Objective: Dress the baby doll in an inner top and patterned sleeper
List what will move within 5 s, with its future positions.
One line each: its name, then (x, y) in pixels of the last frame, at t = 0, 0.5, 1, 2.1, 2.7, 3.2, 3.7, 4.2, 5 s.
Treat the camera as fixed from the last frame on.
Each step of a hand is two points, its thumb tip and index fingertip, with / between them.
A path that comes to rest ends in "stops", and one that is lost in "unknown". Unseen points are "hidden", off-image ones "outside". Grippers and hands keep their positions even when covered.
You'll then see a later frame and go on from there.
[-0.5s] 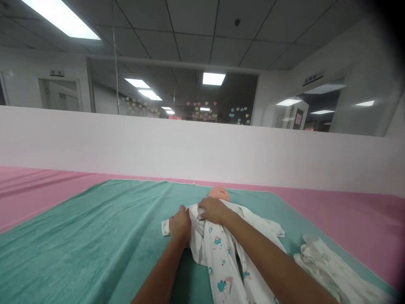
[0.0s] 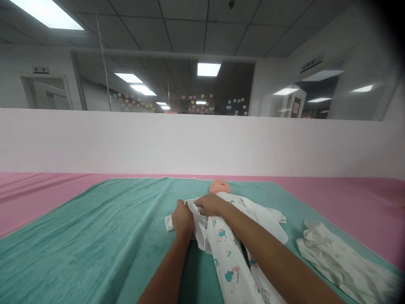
baby doll: (226, 209) (231, 209) (241, 212) (232, 210) (232, 210) (231, 210) (236, 210) (228, 207) (217, 205)
white baby top with printed sleeves: (203, 222) (207, 224) (212, 226) (209, 222) (228, 220) (228, 220) (239, 218) (257, 224) (252, 226)
left hand: (186, 203)/(186, 208) (183, 204)/(183, 209) (182, 204)/(182, 207) (205, 207)/(203, 202) (205, 216)/(197, 213) (200, 219)/(189, 219) (219, 208)/(212, 200) (253, 215)/(250, 212) (241, 210)/(240, 203)
right hand: (201, 214)/(200, 211) (201, 210)/(203, 206) (211, 200)/(214, 196) (259, 214)/(255, 205) (274, 211)/(282, 215) (283, 212)/(285, 217) (284, 212)/(285, 216) (286, 210)/(287, 214) (288, 209)/(289, 214)

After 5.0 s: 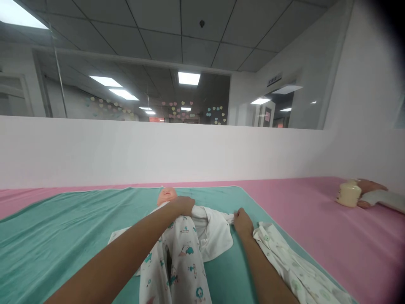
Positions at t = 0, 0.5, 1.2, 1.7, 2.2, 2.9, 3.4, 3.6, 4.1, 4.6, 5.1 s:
baby doll: (168, 216) (164, 219) (161, 217) (165, 221) (160, 230) stops
white baby top with printed sleeves: (208, 233) (210, 235) (207, 238) (207, 240) (195, 234) stops
white pants with teal print: (173, 267) (173, 267) (173, 267) (173, 267) (173, 267) (152, 278) (150, 285) (150, 288) (153, 295) (151, 299) (149, 303)
left hand: (189, 219)/(192, 211) (203, 229)/(201, 224) (197, 225)/(194, 221) (209, 222)/(208, 212) (143, 239)/(142, 228) (149, 246)/(148, 225) (149, 248)/(147, 226) (150, 247)/(148, 226) (151, 247)/(149, 225) (150, 249)/(143, 246) (146, 251)/(140, 258)
right hand: (237, 213)/(238, 217) (236, 213)/(237, 218) (236, 213)/(237, 217) (233, 213)/(234, 218) (191, 225)/(188, 218) (182, 231)/(184, 219) (181, 234)/(183, 230) (179, 236)/(181, 234) (183, 241)/(183, 220) (186, 260)/(188, 221) (184, 259)/(184, 226)

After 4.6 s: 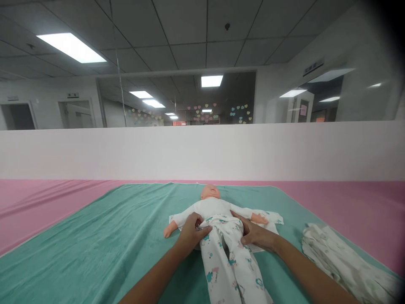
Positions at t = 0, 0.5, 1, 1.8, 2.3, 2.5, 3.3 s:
white pants with teal print: (229, 258) (229, 260) (229, 261) (232, 267) (231, 270) (232, 276) (236, 279)
left hand: (210, 227)/(202, 225) (206, 229)/(202, 234) (200, 234)/(192, 240) (208, 236)/(191, 242) (207, 250)/(188, 247) (209, 262)/(189, 256) (213, 269)/(206, 264)
right hand: (243, 240)/(234, 211) (241, 240)/(232, 214) (240, 233)/(245, 239) (240, 237)/(251, 250) (244, 250)/(256, 262) (245, 254)/(253, 269) (247, 268)/(252, 265)

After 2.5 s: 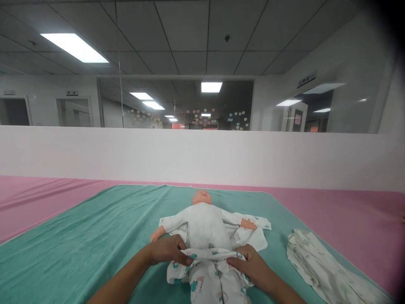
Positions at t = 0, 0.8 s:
left hand: (193, 264)/(175, 258) (197, 270)/(190, 265)
right hand: (229, 257)/(236, 271) (229, 270)/(235, 268)

